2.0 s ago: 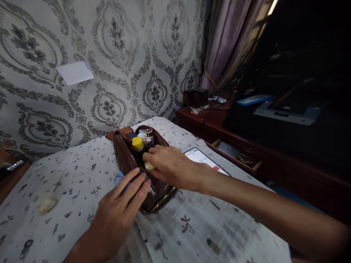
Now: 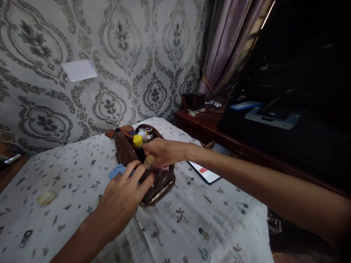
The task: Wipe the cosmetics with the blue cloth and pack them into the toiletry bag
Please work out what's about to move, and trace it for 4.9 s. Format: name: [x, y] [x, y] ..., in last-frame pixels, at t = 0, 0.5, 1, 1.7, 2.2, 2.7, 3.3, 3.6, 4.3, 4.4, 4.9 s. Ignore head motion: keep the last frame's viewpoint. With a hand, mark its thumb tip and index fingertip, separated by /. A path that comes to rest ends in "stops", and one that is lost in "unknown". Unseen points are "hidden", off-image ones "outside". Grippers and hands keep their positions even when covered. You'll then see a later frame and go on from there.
small beige cosmetic jar: [149, 161] [150, 160] [149, 165] [152, 170] stops
small pale yellow cosmetic jar: [47, 197] [47, 197] [47, 197] [47, 197] [47, 197] [37, 199] [68, 198] [78, 205] [82, 215] [84, 215] [86, 218]
blue cloth: [116, 172] [118, 172] [117, 171] [118, 171] [94, 197] [36, 221] [61, 197] [64, 205] [75, 226] [80, 223] [84, 225]
left hand: [132, 184]/[150, 176] [129, 185]/[151, 174] [128, 186]/[151, 174] [128, 186]/[149, 173] [94, 193]/[101, 178] [37, 205]/[44, 191] [68, 191]/[74, 184] [79, 195]/[86, 193] [70, 199]/[82, 191] [80, 200]/[87, 192] [85, 202]/[97, 194]
right hand: [154, 165]/[147, 159] [152, 167]/[143, 166] [152, 170]/[152, 170] [150, 156]/[142, 161] [153, 156]/[142, 147] [131, 194]/[118, 197] [95, 212]/[91, 209] [98, 212]/[94, 204] [84, 221]/[90, 202] [85, 220]/[93, 202] [85, 229]/[93, 206]

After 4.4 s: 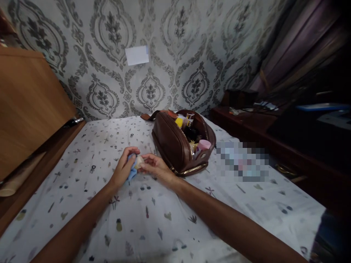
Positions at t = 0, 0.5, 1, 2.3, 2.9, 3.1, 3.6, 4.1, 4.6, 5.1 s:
blue cloth: [132, 168] [135, 170] [130, 174] [140, 177] [139, 175] [140, 177] [142, 179] [142, 178] [139, 175] [142, 177]
left hand: [134, 152]/[137, 150] [138, 154]/[142, 154] [135, 152]/[136, 154] [143, 168]/[140, 160] [141, 165]/[137, 156] [143, 168]/[138, 157] [146, 172]/[140, 160] stops
right hand: [140, 164]/[140, 158] [139, 170]/[141, 160] [141, 166]/[139, 161] [143, 160]/[141, 165] [141, 164]/[139, 162] [142, 160]/[141, 166] [144, 157]/[143, 167] [142, 161]/[141, 163] [142, 163]/[140, 157] [143, 158]/[143, 165]

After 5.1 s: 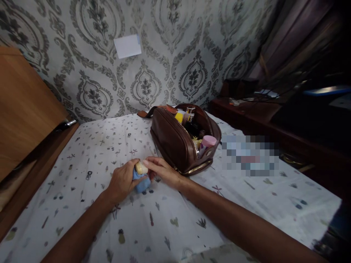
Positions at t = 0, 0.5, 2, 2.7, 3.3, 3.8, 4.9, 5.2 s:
small pale yellow cosmetic jar: [141, 168] [142, 169] [140, 167] [142, 164] [143, 163] [161, 166] [205, 116] [193, 125]
blue cloth: [142, 182] [143, 182] [137, 185] [143, 183] [134, 175] [148, 178] [187, 148] [186, 150]
left hand: [145, 174]/[140, 161] [145, 174]/[141, 161] [140, 168]/[139, 173] [144, 170]/[138, 162] [134, 152]/[137, 158] [150, 146]/[148, 147] [185, 133]/[189, 132] [184, 136]/[188, 136]
right hand: [142, 162]/[142, 169] [142, 162]/[143, 171] [141, 171]/[138, 162] [147, 160]/[143, 163] [150, 169]/[142, 162] [159, 182]/[154, 158] [205, 119]/[197, 110] [194, 126]/[190, 124]

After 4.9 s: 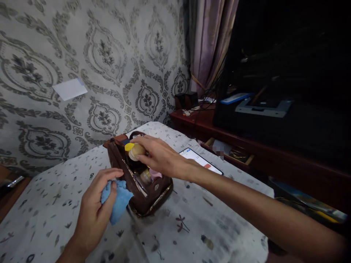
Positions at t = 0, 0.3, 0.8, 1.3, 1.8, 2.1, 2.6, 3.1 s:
small pale yellow cosmetic jar: [137, 153] [135, 159] stops
blue cloth: [118, 199] [118, 200] [118, 203] [116, 208] [81, 203] stops
left hand: [114, 181]/[123, 175] [115, 183]/[123, 180] [115, 186]/[124, 183] [113, 190]/[121, 185] [90, 193]/[90, 188] [95, 204]/[96, 198] [93, 206]/[96, 199] [92, 206]/[95, 200]
right hand: [137, 155]/[130, 148] [136, 160]/[133, 158] [136, 162]/[133, 159] [137, 155]/[135, 157] [142, 151]/[141, 155] [122, 143]/[124, 146] [133, 159]/[134, 163] [132, 159]/[134, 165]

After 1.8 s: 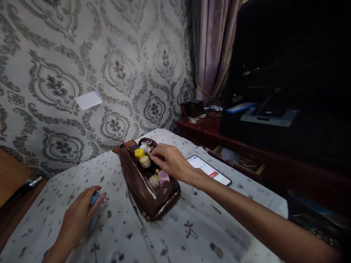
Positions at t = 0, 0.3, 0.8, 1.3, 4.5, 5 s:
blue cloth: [95, 203] [94, 206] [92, 207] [91, 207] [71, 214] [71, 213]
left hand: [103, 193]/[102, 190] [106, 206]/[106, 201] [104, 207]/[106, 201] [103, 208]/[105, 202] [85, 213]/[87, 206] [87, 214]/[89, 207]
right hand: [152, 156]/[150, 160] [133, 148]/[135, 151] [143, 163]/[143, 167] [142, 163]/[144, 169] [170, 156]/[165, 159] unknown

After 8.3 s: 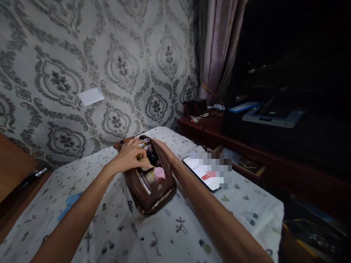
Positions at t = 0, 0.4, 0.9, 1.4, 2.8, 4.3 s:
left hand: [150, 165]/[143, 161] [139, 147]/[137, 149] [140, 156]/[138, 152] [148, 151]/[148, 151] [160, 173]/[163, 174] [128, 152]/[131, 149]
right hand: [152, 138]/[149, 141] [153, 138]/[149, 141] [153, 138]/[149, 143] [153, 139]/[147, 144] [149, 139]/[146, 144] [139, 146]/[137, 140]

